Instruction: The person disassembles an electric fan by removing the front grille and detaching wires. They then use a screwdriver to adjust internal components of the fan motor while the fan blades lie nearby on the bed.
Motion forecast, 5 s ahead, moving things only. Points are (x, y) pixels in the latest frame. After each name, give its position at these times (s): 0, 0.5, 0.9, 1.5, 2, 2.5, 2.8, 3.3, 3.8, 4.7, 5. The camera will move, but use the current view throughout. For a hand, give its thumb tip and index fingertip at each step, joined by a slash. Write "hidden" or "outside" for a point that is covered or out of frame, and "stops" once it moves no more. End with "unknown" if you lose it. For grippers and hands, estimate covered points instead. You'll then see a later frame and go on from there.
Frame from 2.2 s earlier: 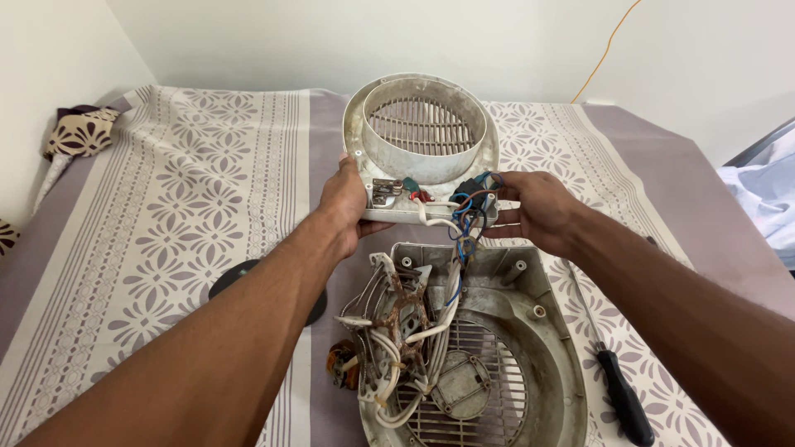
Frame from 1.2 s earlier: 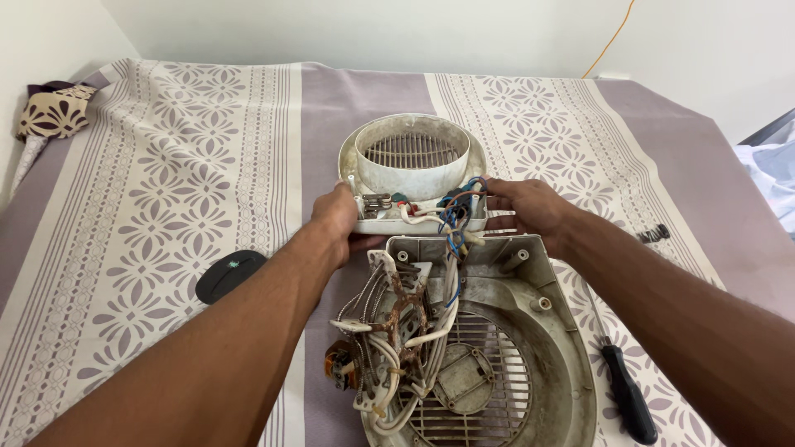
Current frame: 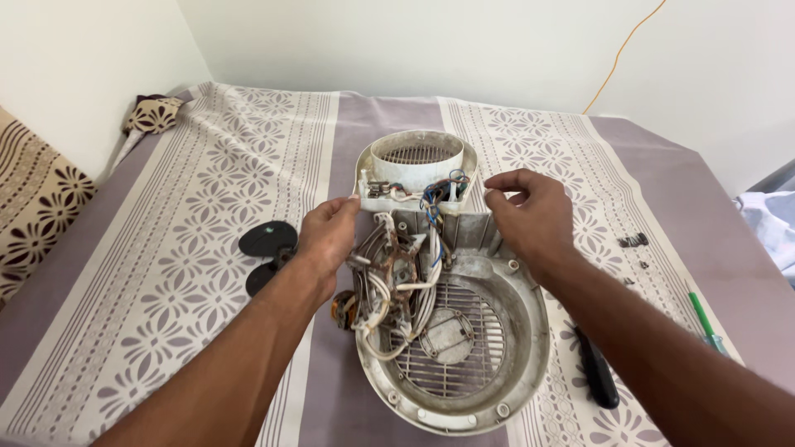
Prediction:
heating coil frame with white wires: (393, 276) (393, 282) (397, 276) (412, 289) (409, 282) (414, 278) (410, 278) (408, 279) (405, 279) (448, 273) (462, 269)
small copper-wound fan motor: (344, 308) (344, 308) (344, 308) (344, 308) (344, 308) (344, 308) (344, 308) (344, 308) (355, 314) (339, 282) (366, 260)
gray rear fan housing with grille: (455, 320) (455, 320) (455, 320) (469, 312) (463, 316) stops
left hand: (356, 200)/(357, 205) (364, 239)/(351, 237) (383, 246)/(371, 245) (394, 241)/(396, 251) (384, 254)/(387, 241) (401, 254)/(378, 223) (408, 263)/(382, 227) (351, 260)/(363, 242) (386, 311)/(387, 290) (390, 284)/(369, 269) (413, 253)/(388, 233)
right hand: (493, 197)/(493, 189) (426, 268)/(425, 250) (438, 283)/(450, 270) (474, 276)/(467, 289) (456, 264)/(456, 278) (442, 267)/(433, 277) (437, 274)/(436, 274) (440, 275)/(456, 259) (405, 293)/(436, 247) (479, 267)/(479, 248) (507, 263)/(502, 249)

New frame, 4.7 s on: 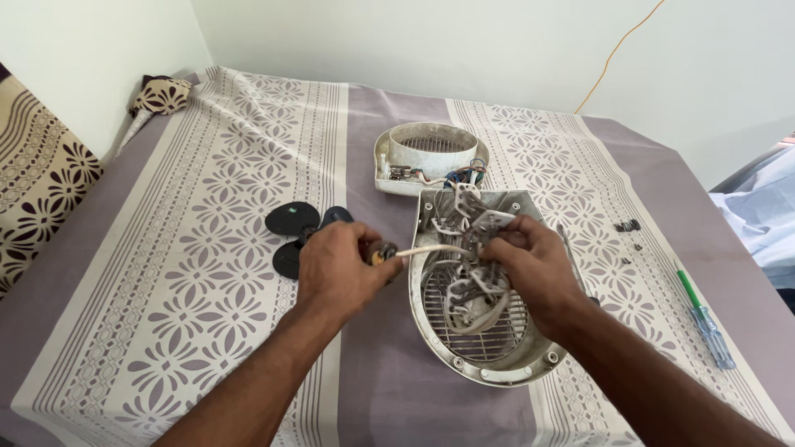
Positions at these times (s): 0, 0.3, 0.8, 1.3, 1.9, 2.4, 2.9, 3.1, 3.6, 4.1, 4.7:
heating coil frame with white wires: (473, 248) (481, 244) (494, 241) (482, 232) (476, 238) (468, 237) (436, 247) (429, 259) (434, 265) (432, 269) (443, 278)
small copper-wound fan motor: (378, 253) (411, 228) (431, 239) (469, 239) (470, 249) (467, 249) (466, 256) (466, 259) (465, 266) (468, 269) (482, 277)
left hand: (400, 268)/(379, 255) (426, 237)/(402, 219) (425, 257)/(416, 224) (466, 262)/(443, 223) (464, 249)/(443, 228) (439, 217)/(427, 232) (421, 232)/(441, 243) (428, 239)/(436, 254) (428, 250)/(444, 261) (427, 242)/(448, 261) (404, 214)/(441, 251)
right hand: (485, 252)/(484, 235) (512, 248)/(507, 236) (531, 244)/(510, 236) (506, 238)/(496, 221) (495, 252)/(486, 228) (482, 255)/(480, 226) (460, 288)/(459, 220) (478, 280)/(491, 195) (463, 283)/(474, 225) (467, 299)/(460, 249) (469, 309)/(458, 261)

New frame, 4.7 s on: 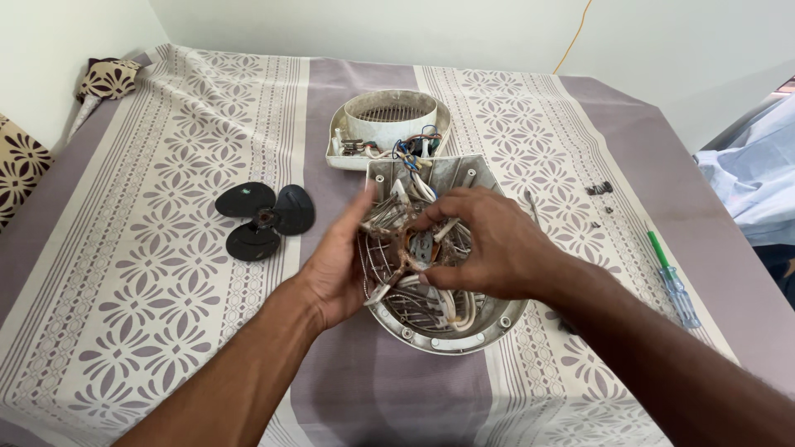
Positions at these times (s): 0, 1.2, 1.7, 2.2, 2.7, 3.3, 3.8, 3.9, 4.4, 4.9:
heating coil frame with white wires: (410, 252) (415, 256) (418, 258) (418, 259) (425, 260) (428, 260) (429, 258) (430, 258) (440, 256) (444, 265)
small copper-wound fan motor: (422, 247) (428, 247) (432, 248) (433, 249) (435, 251) (432, 252) (433, 246) (433, 245) (444, 243) (443, 252)
left hand: (365, 189)/(410, 225) (404, 233)/(425, 243) (409, 235)/(431, 241) (409, 238)/(428, 246) (410, 243)/(427, 250) (410, 240)/(428, 247) (409, 234)/(428, 245) (410, 234)/(430, 246) (420, 234)/(427, 244) (424, 248)/(419, 261)
right hand: (435, 282)/(425, 234) (431, 291)/(423, 214) (436, 291)/(429, 216) (440, 295)/(426, 215) (464, 233)/(491, 197) (465, 240)/(498, 225) (458, 244)/(457, 235) (459, 244)/(459, 235) (467, 239)/(461, 227) (469, 246)/(480, 223)

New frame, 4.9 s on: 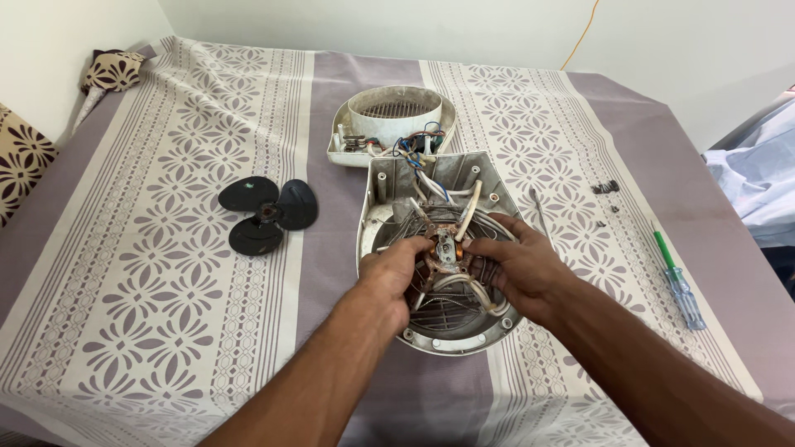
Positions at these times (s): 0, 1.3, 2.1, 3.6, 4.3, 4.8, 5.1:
small copper-wound fan motor: (446, 250) (440, 265) (435, 262) (433, 270) stops
left hand: (427, 245)/(422, 257) (432, 251)/(421, 261) (435, 286)/(428, 221) (426, 307)/(416, 250) (425, 301)/(428, 249) (411, 298)/(427, 247) (415, 295)/(426, 242)
right hand: (472, 243)/(484, 220) (454, 267)/(477, 261) (450, 262)/(478, 263) (447, 310)/(473, 263) (453, 306)/(475, 273) (456, 307)/(470, 262) (460, 303)/(473, 263)

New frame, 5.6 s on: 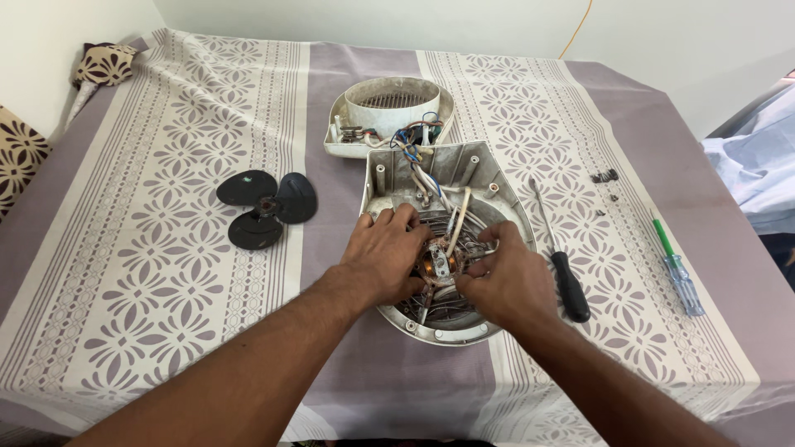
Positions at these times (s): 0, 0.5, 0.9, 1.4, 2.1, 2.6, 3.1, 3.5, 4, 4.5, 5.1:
right hand: (462, 282)/(486, 238) (470, 281)/(484, 250) (463, 286)/(476, 255) (463, 292)/(466, 266) (460, 286)/(467, 265) (460, 289)/(466, 265) (460, 288)/(467, 267) (459, 286)/(461, 259) stops

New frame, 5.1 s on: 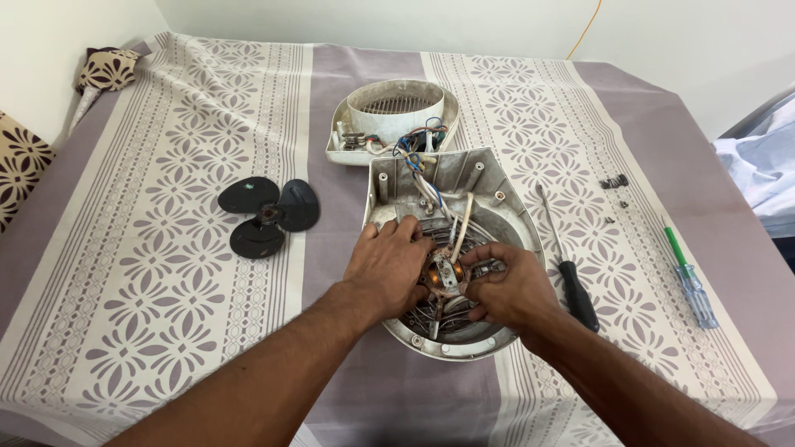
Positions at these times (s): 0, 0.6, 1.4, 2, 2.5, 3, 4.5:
left hand: (424, 302)/(426, 251) (424, 303)/(425, 249) (420, 298)/(428, 241) (424, 216)/(419, 200) (424, 219)/(421, 204) (434, 228)/(429, 212) (526, 214)/(520, 211)
right hand: (463, 291)/(467, 265) (462, 291)/(466, 266) (470, 290)/(470, 266) (486, 232)/(489, 208) (480, 232)/(480, 208) (493, 230)/(488, 206) (564, 227)/(564, 222)

